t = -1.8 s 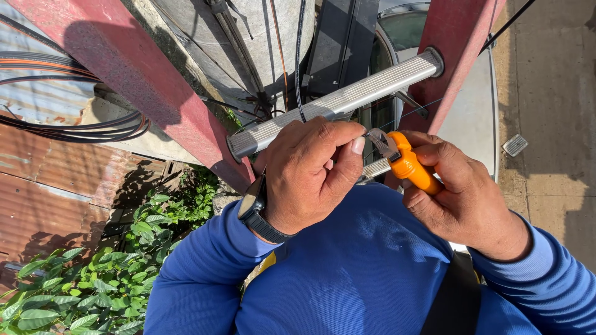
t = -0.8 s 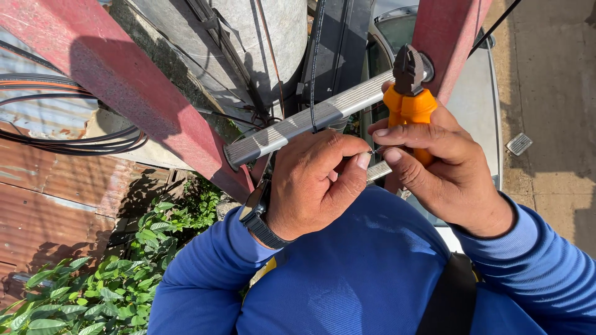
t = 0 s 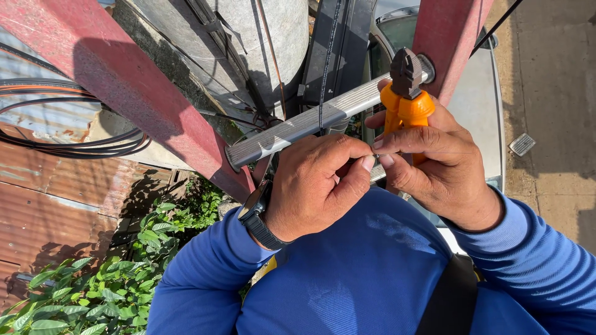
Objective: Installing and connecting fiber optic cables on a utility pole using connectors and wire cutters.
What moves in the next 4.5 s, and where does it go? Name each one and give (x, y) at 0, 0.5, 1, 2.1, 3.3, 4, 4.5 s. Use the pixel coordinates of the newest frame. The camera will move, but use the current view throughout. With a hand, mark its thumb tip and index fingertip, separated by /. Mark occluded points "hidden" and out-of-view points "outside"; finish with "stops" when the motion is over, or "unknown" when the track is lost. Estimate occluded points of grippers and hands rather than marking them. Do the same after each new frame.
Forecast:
orange-handled wire cutters: (407, 105) (408, 99) (471, 224) (351, 227) (427, 211) (512, 158) (412, 227)
black fiber optic cable: (320, 116) (321, 115) (342, 71) hidden hidden hidden hidden
black tool bag: hidden hidden hidden (444, 165) (352, 164) (378, 234) (379, 256)
left hand: (371, 161)/(366, 157) (371, 160)/(369, 154) (341, 138)/(357, 131) (291, 159)/(292, 129) (341, 195)/(328, 193) (322, 275)/(342, 275) (352, 183)/(343, 166)
right hand: (377, 166)/(378, 146) (386, 154)/(385, 141) (468, 254)/(447, 240) (353, 258)/(339, 221) (428, 227)/(422, 193) (479, 175)/(477, 150) (407, 249)/(379, 214)

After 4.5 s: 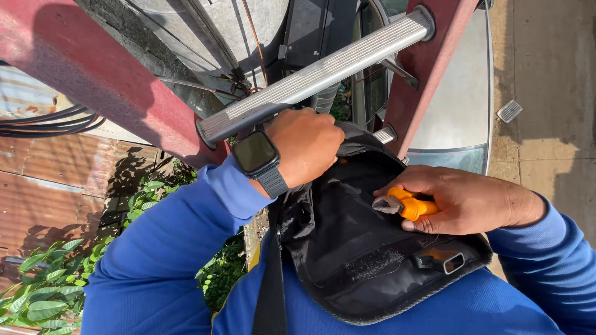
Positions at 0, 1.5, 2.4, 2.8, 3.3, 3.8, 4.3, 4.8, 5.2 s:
orange-handled wire cutters: (406, 205) (349, 171) hidden hidden hidden hidden hidden hidden hidden
black tool bag: (372, 237) (389, 224) (378, 231) (394, 239) (400, 239) (398, 238) (399, 238) (396, 237) (394, 229)
orange plastic fiber stripping tool: hidden hidden hidden hidden hidden hidden (387, 162) (444, 151) (448, 143)
clear packet with green connector: hidden hidden hidden hidden (392, 160) (379, 178) (380, 177) (375, 171) (369, 164)
left hand: (342, 161)/(332, 143) (357, 132)/(363, 112) (359, 158)/(355, 136) (379, 138)/(365, 134) (389, 146)/(386, 134) (362, 190)/(356, 185) (358, 193)/(353, 186) (361, 171)/(361, 170) (413, 157)/(429, 117)
right hand: (401, 227)/(372, 192) (354, 185)/(344, 168) (390, 211)/(371, 197) (389, 190)/(382, 173) (398, 180)/(396, 163) (391, 178)/(382, 154) (397, 167)/(394, 158) (452, 156)/(457, 144) (468, 144)/(470, 139)

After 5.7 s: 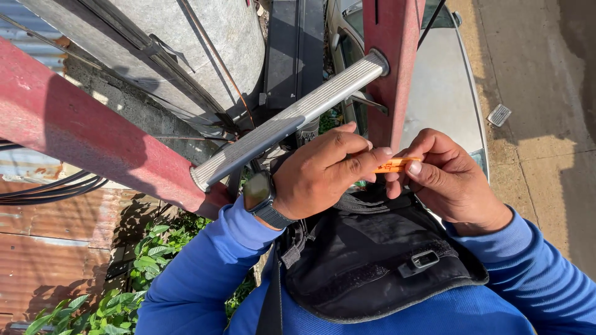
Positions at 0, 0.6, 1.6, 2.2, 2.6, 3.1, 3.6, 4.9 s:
black fiber optic cable: (376, 13) (376, 13) (347, 46) (328, 36) (312, 27) (218, 59) (265, 52) (330, 79)
orange plastic fiber stripping tool: (398, 165) (398, 136) (363, 77) (337, 113) (274, 65) (270, 38) (239, 50) (255, 57)
left hand: (375, 180)/(390, 153) (377, 36)/(371, 11) (341, 86)/(345, 64) (328, 88)/(326, 76) (239, 71)/(234, 56) (302, 84)/(293, 59) (267, 71)/(226, 19) (230, 79)/(257, 45)
right hand: (415, 167)/(410, 166) (411, 159)/(408, 140) (376, 91)/(375, 72) (356, 70)/(310, 54) (366, 51)/(346, 21) (270, 57)/(263, 36) (309, 70)/(299, 55) (354, 77)/(342, 63)

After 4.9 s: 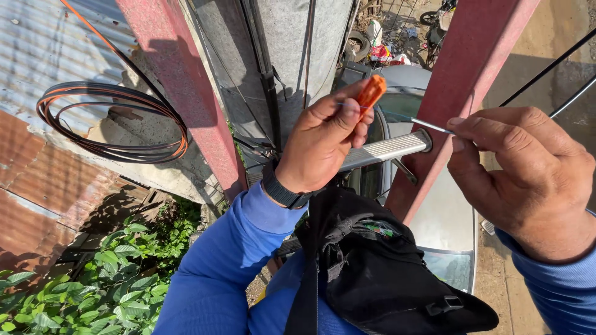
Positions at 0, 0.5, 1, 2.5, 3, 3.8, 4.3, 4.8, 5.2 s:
black fiber optic cable: (436, 128) (402, 107) (412, 129) (415, 127) (413, 129) (395, 133) (397, 129) (398, 135) (392, 133)
orange plastic fiber stripping tool: (370, 95) (385, 119) (331, 87) (326, 89) (332, 91) (355, 111) (355, 114) (359, 118) (355, 124)
left hand: (347, 104)/(371, 87) (380, 134)/(385, 107) (322, 100)/(338, 74) (324, 109)/(316, 68) (329, 112)/(320, 71) (351, 127)/(345, 79) (351, 131)/(345, 84) (358, 135)/(350, 91) (359, 143)/(349, 96)
right hand: (455, 132)/(459, 119) (416, 117)/(424, 104) (434, 147)/(431, 125) (442, 146)/(438, 125) (441, 149)/(437, 129) (412, 154)/(412, 132) (418, 151)/(413, 128) (404, 149)/(409, 131) (395, 143)/(393, 122)

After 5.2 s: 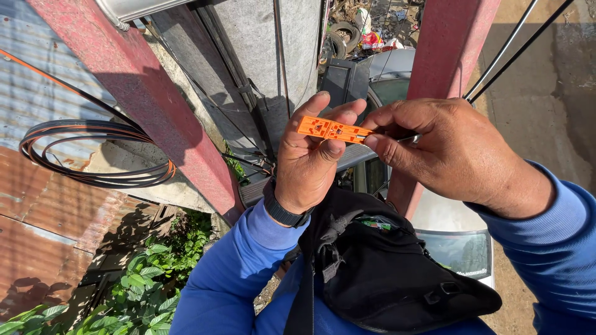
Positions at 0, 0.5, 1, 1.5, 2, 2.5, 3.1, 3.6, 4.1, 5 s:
black fiber optic cable: (371, 136) (375, 131) (381, 139) (379, 141) (415, 141) (399, 142) (408, 142) (408, 140) (400, 141) (403, 136)
orange plastic fiber stripping tool: (334, 130) (342, 127) (350, 135) (342, 137) (305, 127) (325, 139) (296, 133) (313, 134) (321, 135) (341, 175)
left hand: (340, 149)/(326, 103) (296, 123)/(351, 113) (360, 148)/(359, 122) (348, 142)/(344, 124) (316, 121)/(315, 120) (371, 148)/(342, 142) (341, 135)/(310, 133) (355, 148)/(323, 132) (367, 144)/(334, 128) (346, 187)/(337, 171)
right hand: (374, 146)/(371, 125) (375, 143)/(377, 122) (374, 150)/(376, 132) (383, 152)/(377, 132) (429, 152)/(429, 139) (411, 157)/(410, 140) (418, 160)/(415, 143) (418, 156)/(417, 139) (410, 158)/(409, 139) (413, 150)/(416, 128)

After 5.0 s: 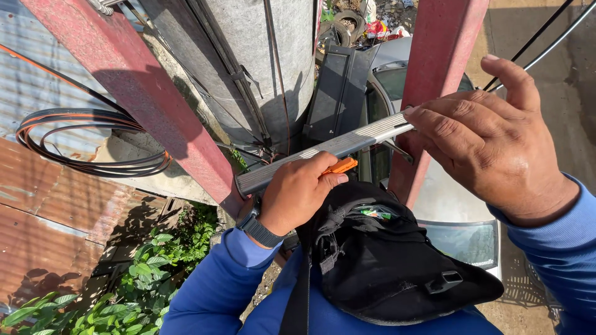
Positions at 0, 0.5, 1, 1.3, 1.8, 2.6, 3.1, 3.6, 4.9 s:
black fiber optic cable: (402, 124) (440, 34) hidden hidden hidden hidden hidden hidden hidden
black tool bag: (389, 256) (389, 256) (389, 256) (389, 256) (389, 256) (406, 271) (403, 275) stops
orange plastic fiber stripping tool: (340, 167) (347, 180) (341, 178) (342, 159) (343, 141) (343, 115) stops
clear packet with green connector: (374, 214) (374, 214) (374, 214) (374, 214) (374, 214) (374, 214) (388, 217) hidden (395, 214)
left hand: (345, 178)/(336, 161) (341, 186)/(341, 172) (334, 186)/(330, 174) (330, 160)/(331, 147) (323, 114)/(319, 118) (377, 235)/(376, 200) (368, 202)/(384, 201) (387, 186)/(396, 172) (385, 216)/(378, 213)
right hand: (413, 138)/(416, 115) (402, 78)/(382, 61) (424, 94)/(404, 74) (486, 129)/(463, 94) (538, 175)/(571, 158) (431, 266)/(407, 228) (417, 252)/(400, 236) (396, 256)/(372, 241) (417, 223)/(412, 212)

